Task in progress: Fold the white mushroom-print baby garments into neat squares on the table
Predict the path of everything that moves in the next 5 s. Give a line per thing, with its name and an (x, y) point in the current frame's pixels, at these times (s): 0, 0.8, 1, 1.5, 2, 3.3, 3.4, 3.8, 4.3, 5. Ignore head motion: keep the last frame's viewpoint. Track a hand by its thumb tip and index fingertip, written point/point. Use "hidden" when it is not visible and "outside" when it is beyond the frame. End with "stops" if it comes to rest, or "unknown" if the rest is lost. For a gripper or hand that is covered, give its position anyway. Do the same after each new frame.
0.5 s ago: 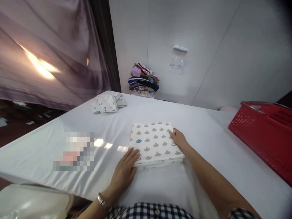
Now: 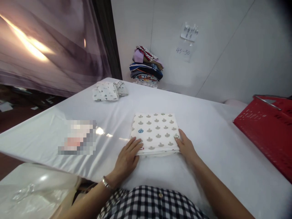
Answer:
left hand: (135, 154)/(142, 145) (135, 156)/(143, 145) (134, 158)/(141, 145) (138, 157)/(138, 145) (133, 154)/(138, 142) (144, 121)/(143, 116) (141, 116)/(142, 113) (142, 113)/(142, 115) (144, 113)/(143, 112) (151, 123)/(149, 115)
right hand: (177, 139)/(180, 130) (158, 142)/(159, 131) (159, 142)/(159, 132) (160, 141)/(160, 133) (160, 142)/(159, 134) (157, 122)/(160, 115) unknown

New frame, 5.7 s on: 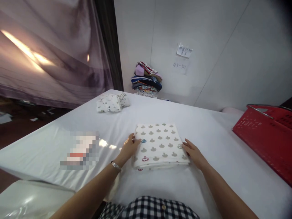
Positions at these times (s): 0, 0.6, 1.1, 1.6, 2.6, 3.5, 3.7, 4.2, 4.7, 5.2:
folded white mushroom-print cloth: (159, 144) (160, 141) (155, 133) (155, 135) (155, 134) (155, 133) stops
left hand: (140, 139)/(134, 134) (142, 136)/(136, 129) (139, 127)/(137, 126) (130, 147)/(130, 136) (134, 143)/(136, 138) (138, 138)/(140, 138) (138, 138)/(139, 138) (138, 143)/(140, 139) (137, 140)/(138, 140) (138, 139)/(137, 141)
right hand: (183, 144)/(185, 139) (180, 143)/(175, 141) (171, 140)/(170, 136) (171, 143)/(170, 138) (163, 150)/(162, 142) (161, 146)/(158, 143) (158, 149)/(156, 144) (160, 146)/(156, 144) (159, 145)/(156, 143) (156, 147)/(153, 140)

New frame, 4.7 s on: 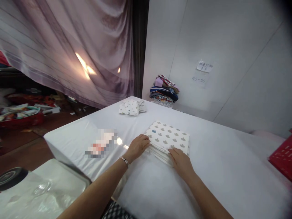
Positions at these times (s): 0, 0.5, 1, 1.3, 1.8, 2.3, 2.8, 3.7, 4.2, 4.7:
left hand: (150, 144)/(151, 145) (151, 143)/(150, 145) (149, 144)/(150, 141) (148, 144)/(149, 143) (144, 145)/(145, 144) (151, 147)/(150, 149) (149, 145)/(147, 149) (144, 145)/(144, 148) (141, 146)/(141, 149) (141, 147)/(141, 147)
right hand: (172, 154)/(168, 152) (168, 155)/(165, 148) (170, 152)/(167, 149) (169, 153)/(167, 149) (166, 151)/(164, 145) (164, 151)/(162, 147) (153, 145)/(151, 141) (162, 124)/(163, 123) (157, 123)/(160, 125) (157, 123)/(160, 123)

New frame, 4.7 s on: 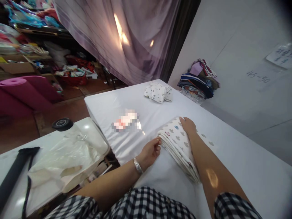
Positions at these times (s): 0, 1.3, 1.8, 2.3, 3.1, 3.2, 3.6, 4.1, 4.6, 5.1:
left hand: (159, 140)/(159, 140) (164, 143)/(166, 143) (167, 143)/(167, 140) (169, 145)/(168, 142) (163, 138)/(159, 141) (162, 138)/(159, 140) (157, 137)/(155, 140) (156, 140)/(156, 136) (155, 138)/(156, 136) (156, 139)/(163, 133)
right hand: (181, 118)/(183, 118) (176, 142)/(175, 143) (175, 145)/(174, 145) (175, 146)/(173, 146) (184, 123)/(182, 120) (184, 120)/(183, 117) (180, 119)/(183, 119) (181, 120)/(183, 119) (180, 120)/(182, 119) (182, 130)/(181, 125)

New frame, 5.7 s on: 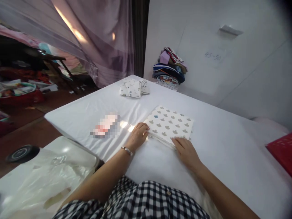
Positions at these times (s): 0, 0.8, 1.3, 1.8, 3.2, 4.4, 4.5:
left hand: (146, 132)/(149, 130) (160, 123)/(156, 115) (158, 123)/(155, 115) (157, 123)/(155, 116) (160, 124)/(155, 115) (157, 120)/(152, 114) (156, 120)/(150, 115)
right hand: (179, 146)/(171, 140) (173, 133)/(175, 124) (193, 128)/(191, 123) (191, 121)/(190, 116) (186, 144)/(192, 150) (189, 135)/(190, 133) (188, 135)/(188, 136)

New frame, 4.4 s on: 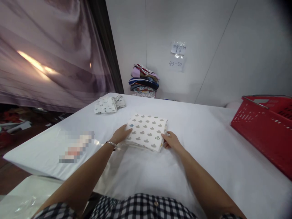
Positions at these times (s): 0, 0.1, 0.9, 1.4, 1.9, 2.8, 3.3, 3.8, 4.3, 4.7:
folded white mushroom-print cloth: (147, 131) (147, 132) (145, 133) (145, 134) (144, 134) (142, 131) (144, 144) (150, 140) (149, 140) (152, 140)
left hand: (131, 128)/(127, 125) (130, 129)/(125, 126) (119, 136)/(120, 135) (118, 146)/(121, 133) (116, 147)/(123, 134) (119, 147)/(124, 136) (107, 141)/(108, 130) (134, 118)/(135, 123) (144, 133)/(143, 125) (143, 124)/(144, 121)
right hand: (161, 134)/(165, 133) (161, 135)/(163, 136) (160, 139)/(163, 143) (156, 141)/(159, 138) (157, 143)/(165, 136) (158, 136)/(170, 131) (178, 135)/(177, 129) (173, 123)/(172, 124) (170, 141)/(170, 138) (172, 127)/(171, 126)

